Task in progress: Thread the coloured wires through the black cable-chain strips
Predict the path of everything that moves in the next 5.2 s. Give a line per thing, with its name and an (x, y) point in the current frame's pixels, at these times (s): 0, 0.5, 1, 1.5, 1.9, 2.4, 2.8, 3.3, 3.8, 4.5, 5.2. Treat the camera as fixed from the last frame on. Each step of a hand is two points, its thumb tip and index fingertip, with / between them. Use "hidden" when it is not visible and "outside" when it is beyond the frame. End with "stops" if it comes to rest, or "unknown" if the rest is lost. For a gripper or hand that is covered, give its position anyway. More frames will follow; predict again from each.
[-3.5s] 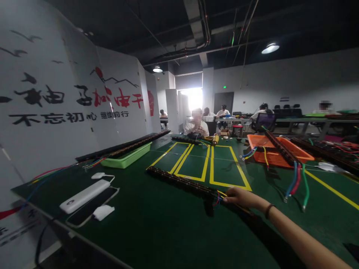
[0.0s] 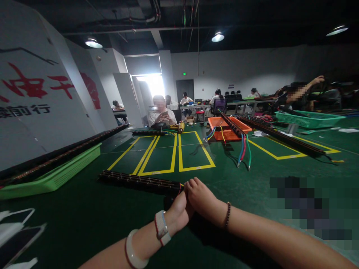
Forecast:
left hand: (191, 185)/(194, 187) (192, 185)/(195, 187) (191, 183)/(196, 183) (193, 185)/(195, 184) (190, 186)/(190, 188) (193, 185)/(194, 187) (192, 183)/(198, 186) (192, 185)/(197, 185) (192, 185)/(197, 188) (191, 186)/(196, 192) (198, 188)/(206, 197)
right hand: (189, 197)/(188, 191) (198, 185)/(200, 183) (195, 187)/(198, 185) (196, 186)/(198, 187) (191, 197)/(190, 194) (196, 189)/(197, 189) (195, 178)/(198, 178) (191, 178)/(200, 180) (197, 184)/(203, 184) (191, 192)/(205, 193) (200, 194)/(212, 196)

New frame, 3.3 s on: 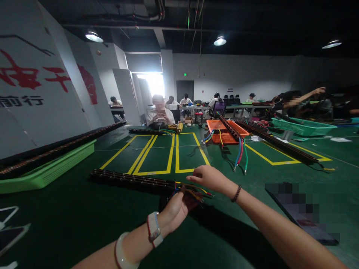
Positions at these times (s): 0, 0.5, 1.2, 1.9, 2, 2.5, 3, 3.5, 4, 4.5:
left hand: (188, 188)/(193, 188) (188, 187)/(193, 191) (187, 188)/(191, 195) (194, 192)/(202, 200) (195, 192)/(201, 201) (197, 195)/(199, 203) (190, 186)/(200, 192) (185, 186)/(187, 186) (185, 185)/(188, 188) (185, 184)/(192, 188)
right hand: (188, 181)/(196, 183) (193, 187)/(199, 187) (187, 195)/(201, 197) (195, 197)/(208, 199) (196, 197)/(207, 197) (190, 189)/(191, 184) (191, 188)/(193, 191) (186, 196)/(183, 191) (189, 192)/(193, 192) (192, 190)/(191, 190)

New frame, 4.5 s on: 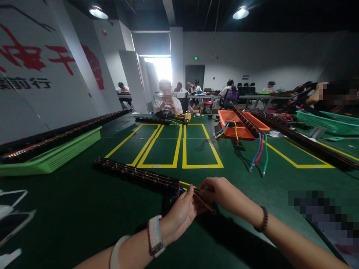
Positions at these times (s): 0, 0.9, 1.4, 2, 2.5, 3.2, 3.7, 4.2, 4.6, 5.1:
left hand: (195, 186)/(202, 191) (196, 188)/(204, 194) (200, 190)/(209, 195) (195, 190)/(197, 201) (198, 190)/(201, 202) (209, 201)/(214, 215) (209, 202)/(214, 215) (209, 200)/(213, 213) (204, 196)/(212, 207) (205, 195)/(213, 214)
right hand: (202, 193)/(201, 192) (208, 198)/(208, 194) (208, 197)/(206, 196) (208, 187)/(208, 188) (207, 232)/(202, 212) (212, 196)/(206, 193) (211, 195)/(206, 192) (202, 183)/(200, 181) (198, 191)/(198, 190) (200, 192)/(199, 194)

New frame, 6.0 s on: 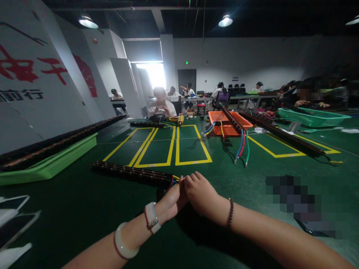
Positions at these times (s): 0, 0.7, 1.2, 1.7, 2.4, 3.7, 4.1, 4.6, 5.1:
left hand: (186, 178)/(187, 182) (186, 178)/(190, 183) (186, 179)/(190, 184) (187, 180)/(191, 181) (186, 179)/(190, 184) (189, 181)/(197, 189) (193, 187)/(199, 186) (194, 189)/(198, 193) (195, 193)/(200, 196)
right hand: (186, 193)/(184, 185) (195, 187)/(197, 187) (195, 170)/(198, 169) (191, 177)/(199, 176) (194, 179)/(199, 181) (199, 187)/(196, 188) (199, 187)/(196, 191) (197, 180)/(192, 179) (190, 185)/(191, 180)

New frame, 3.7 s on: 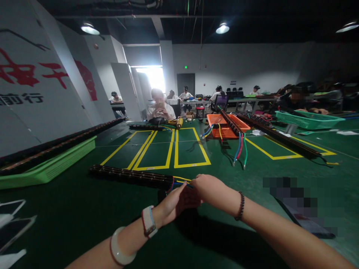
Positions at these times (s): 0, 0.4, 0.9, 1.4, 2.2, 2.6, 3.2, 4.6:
left hand: (187, 183)/(196, 192) (191, 189)/(198, 189) (192, 191)/(197, 195) (194, 196)/(199, 198) (189, 186)/(198, 191) (185, 181)/(191, 184) (187, 186)/(188, 186) (187, 184)/(192, 189)
right hand: (198, 190)/(195, 190) (198, 189)/(195, 194) (195, 183)/(191, 182) (189, 188)/(190, 183) (189, 186)/(190, 186) (189, 187)/(191, 189) (188, 193)/(189, 190) (196, 174)/(198, 170)

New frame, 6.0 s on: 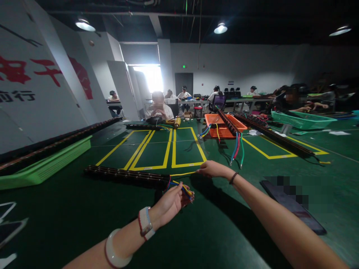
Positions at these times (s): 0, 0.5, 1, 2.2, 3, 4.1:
left hand: (184, 184)/(187, 187) (183, 184)/(187, 187) (184, 185)/(187, 187) (184, 184)/(189, 189) (185, 186)/(187, 189) (192, 197)/(181, 219)
right hand: (197, 172)/(203, 177) (196, 176)/(204, 179) (196, 177)/(204, 180) (193, 186)/(203, 193) (180, 195)/(189, 189) (185, 186)/(187, 183)

